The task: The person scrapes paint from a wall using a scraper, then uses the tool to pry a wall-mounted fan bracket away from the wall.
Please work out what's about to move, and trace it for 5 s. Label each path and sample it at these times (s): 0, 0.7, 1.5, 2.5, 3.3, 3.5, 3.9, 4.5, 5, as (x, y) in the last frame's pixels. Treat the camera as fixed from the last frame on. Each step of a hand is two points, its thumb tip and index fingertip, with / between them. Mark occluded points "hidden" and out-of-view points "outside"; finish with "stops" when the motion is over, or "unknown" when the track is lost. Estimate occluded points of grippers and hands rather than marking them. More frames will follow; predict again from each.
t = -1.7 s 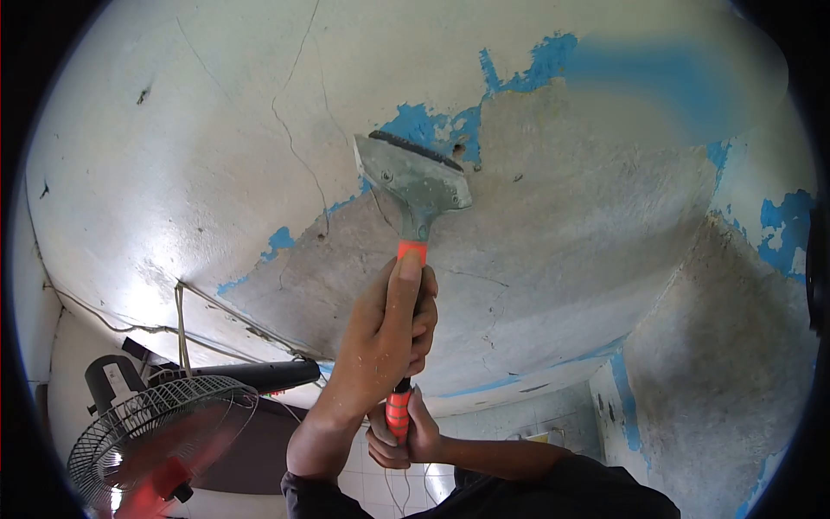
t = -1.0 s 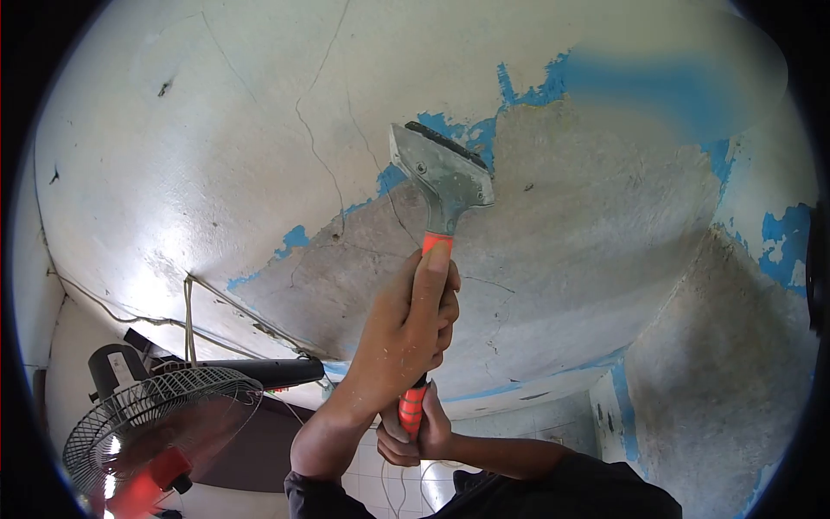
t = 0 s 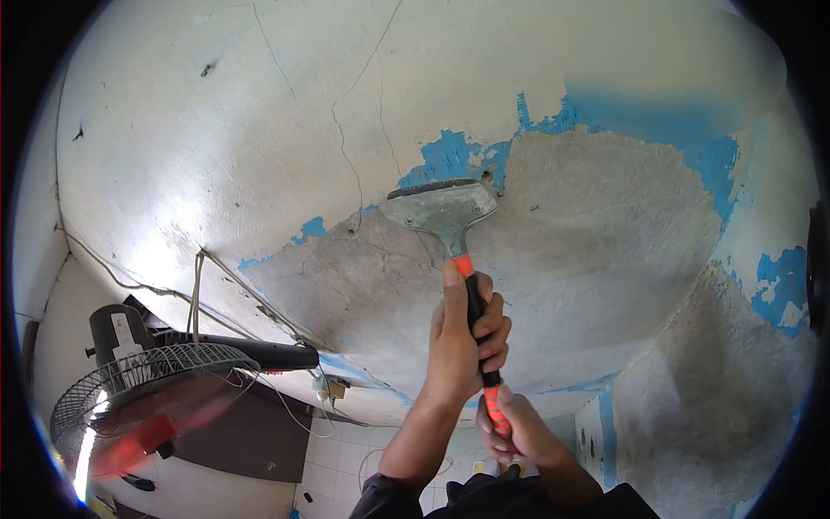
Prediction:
metal scraper with orange and black handle: (462, 266) (486, 267) (494, 320) (589, 236) (594, 218) (585, 203) (596, 203) (594, 198) (581, 178)
left hand: (441, 267)/(488, 298) (469, 274)/(515, 296) (497, 325)/(523, 333) (581, 249)/(621, 281) (582, 231)/(632, 261) (575, 220)/(628, 247) (573, 213)/(632, 237) (578, 216)/(639, 232) (566, 201)/(637, 205)
right hand: (502, 386)/(487, 431) (538, 383)/(529, 430) (522, 432)/(530, 412) (646, 348)/(623, 368) (669, 331)/(653, 352) (676, 316)/(662, 338) (693, 305)/(686, 332) (696, 286)/(692, 306) (710, 255)/(709, 275)

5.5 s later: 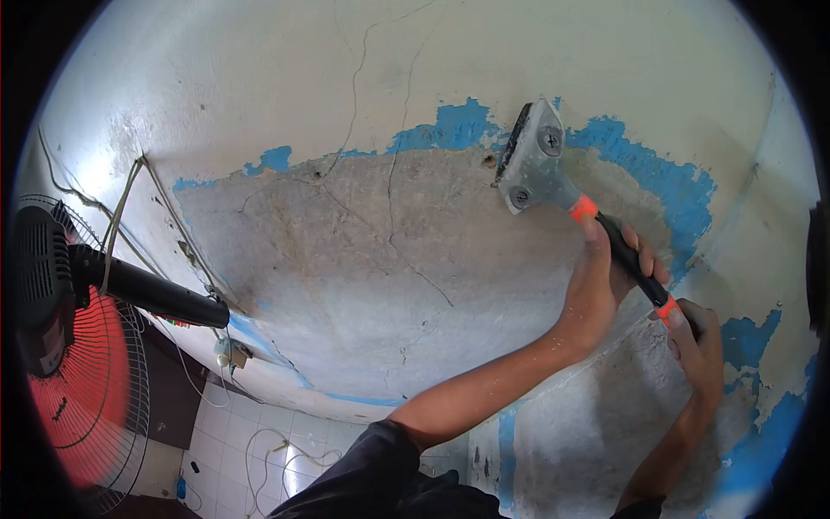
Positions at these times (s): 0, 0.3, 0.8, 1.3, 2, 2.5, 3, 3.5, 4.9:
metal scraper with orange and black handle: (584, 209) (583, 205) (590, 195) (581, 242) (544, 265) (526, 256) (531, 250) stops
left hand: (577, 218)/(631, 248) (576, 213)/(634, 242) (588, 199)/(649, 216) (593, 255)/(615, 285) (553, 272)/(564, 311) (527, 257)/(536, 304) (532, 253)/(538, 306) stops
right hand: (673, 310)/(668, 335) (675, 301)/(670, 321) (702, 280)/(698, 295) (633, 352)/(622, 357) (532, 409)/(493, 414) (503, 401)/(470, 408) (506, 398)/(474, 405) (506, 400)/(474, 407) (497, 397)/(468, 401)

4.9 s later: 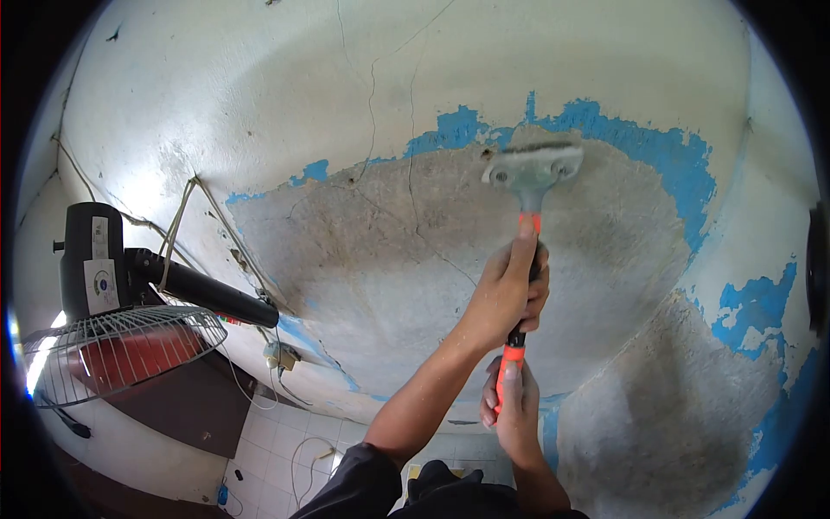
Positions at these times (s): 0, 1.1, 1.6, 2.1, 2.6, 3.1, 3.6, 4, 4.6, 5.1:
metal scraper with orange and black handle: (529, 223) (535, 208) (497, 218) (496, 223) (480, 211) (469, 236) (490, 207) (487, 223) (487, 227) (477, 216)
left hand: (527, 220)/(538, 271) (535, 204)/(547, 255) (497, 216)/(512, 266) (496, 213)/(510, 264) (475, 206)/(495, 256) (465, 229)/(486, 277) (487, 203)/(502, 258) (481, 215)/(494, 272) (482, 214)/(497, 271) (474, 211)/(490, 266)
right hand: (514, 360)/(491, 370) (522, 355)/(495, 370) (491, 359)/(469, 377) (487, 361)/(467, 379) (481, 353)/(462, 372) (467, 375)/(455, 393) (483, 361)/(458, 382) (463, 365)/(453, 395) (465, 366)/(459, 395) (459, 361)/(455, 390)

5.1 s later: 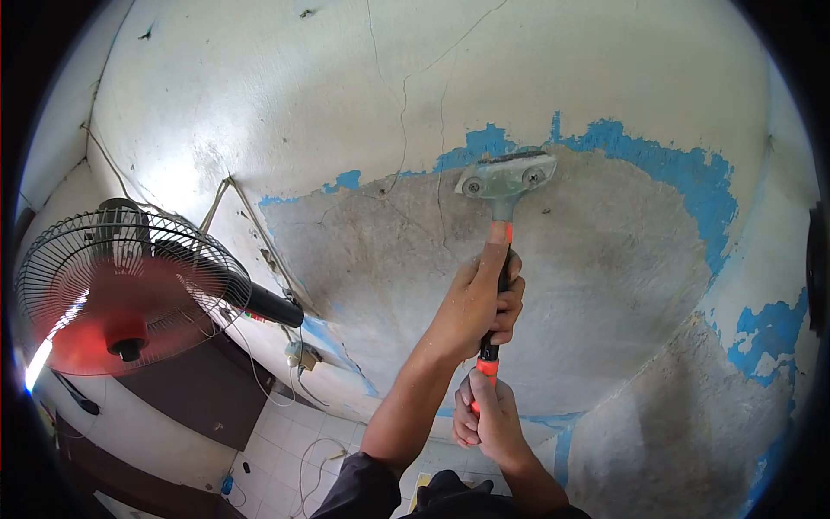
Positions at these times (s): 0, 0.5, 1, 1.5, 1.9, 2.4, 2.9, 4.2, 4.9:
metal scraper with orange and black handle: (501, 232) (475, 256) (443, 270) (444, 253) (437, 242) (440, 255) (434, 268) (410, 232) (424, 260)
left hand: (498, 227)/(510, 281) (469, 249)/(489, 295) (430, 304)/(460, 334) (420, 274)/(442, 317) (412, 264)/(432, 310) (413, 273)/(435, 321) (410, 284)/(429, 330) (380, 256)/(400, 308) (398, 270)/(416, 321)
right hand: (475, 371)/(469, 400) (463, 385)/(457, 414) (453, 385)/(438, 418) (433, 372)/(411, 408) (423, 363)/(407, 401) (430, 370)/(408, 405) (420, 378)/(404, 412) (402, 352)/(385, 388) (424, 359)/(399, 399)

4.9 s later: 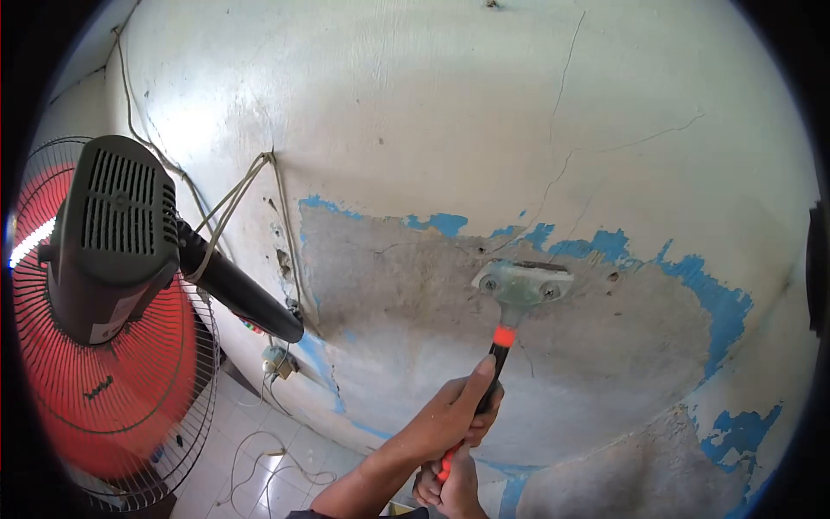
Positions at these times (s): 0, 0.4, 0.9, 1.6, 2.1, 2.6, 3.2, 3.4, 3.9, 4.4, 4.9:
metal scraper with orange and black handle: (504, 336) (517, 329) (522, 326) (524, 332) (542, 311) (530, 332) (545, 314) (520, 330) (530, 315) (527, 319) (521, 325)
left hand: (493, 351)/(494, 404) (498, 352)/(494, 406) (502, 348)/(499, 403) (504, 348)/(500, 402) (520, 330)/(516, 391) (509, 350)/(504, 405) (526, 334)/(522, 390) (506, 349)/(506, 398) (514, 336)/(510, 391) (511, 337)/(512, 390) (505, 343)/(507, 396)
right hand: (475, 431)/(434, 464) (468, 435)/(441, 474) (471, 439)/(441, 469) (468, 442)/(438, 463) (492, 430)/(449, 454) (485, 435)/(446, 458) (495, 426)/(454, 450) (483, 433)/(446, 458) (482, 427)/(454, 454) (479, 429)/(454, 456) (474, 433)/(450, 459)

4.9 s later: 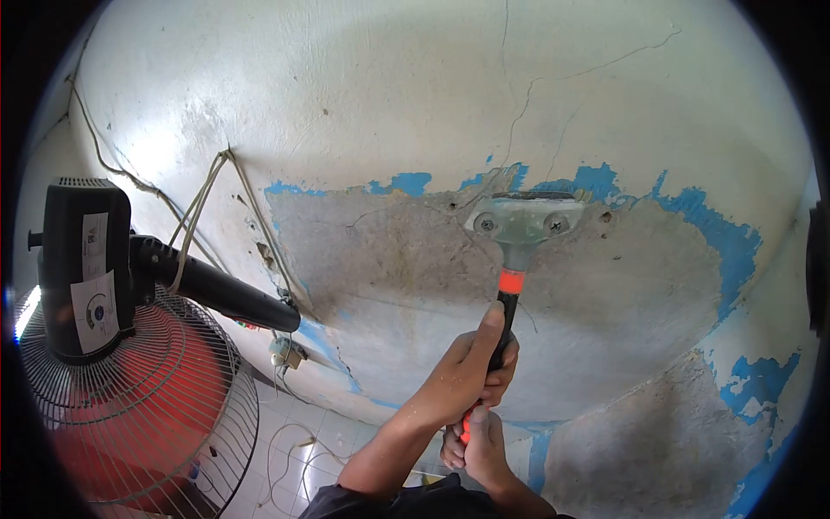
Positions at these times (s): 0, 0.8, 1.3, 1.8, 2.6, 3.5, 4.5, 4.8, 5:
metal scraper with orange and black handle: (511, 282) (524, 260) (505, 298) (515, 280) (527, 271) (495, 317) (491, 283) (484, 290) (480, 297)
left hand: (492, 304)/(503, 361) (507, 288)/(516, 349) (486, 334)/(515, 365) (499, 317)/(518, 355) (513, 310)/(528, 352) (471, 383)/(483, 385) (421, 438)/(411, 399) (416, 443)/(406, 406) (412, 444)/(396, 412)
right hand: (476, 403)/(457, 431) (491, 394)/(460, 425) (483, 411)/(456, 443) (488, 401)/(459, 435) (496, 397)/(460, 432) (497, 332)/(474, 328) (505, 296)/(472, 293) (499, 301)/(470, 299) (495, 306)/(468, 305)

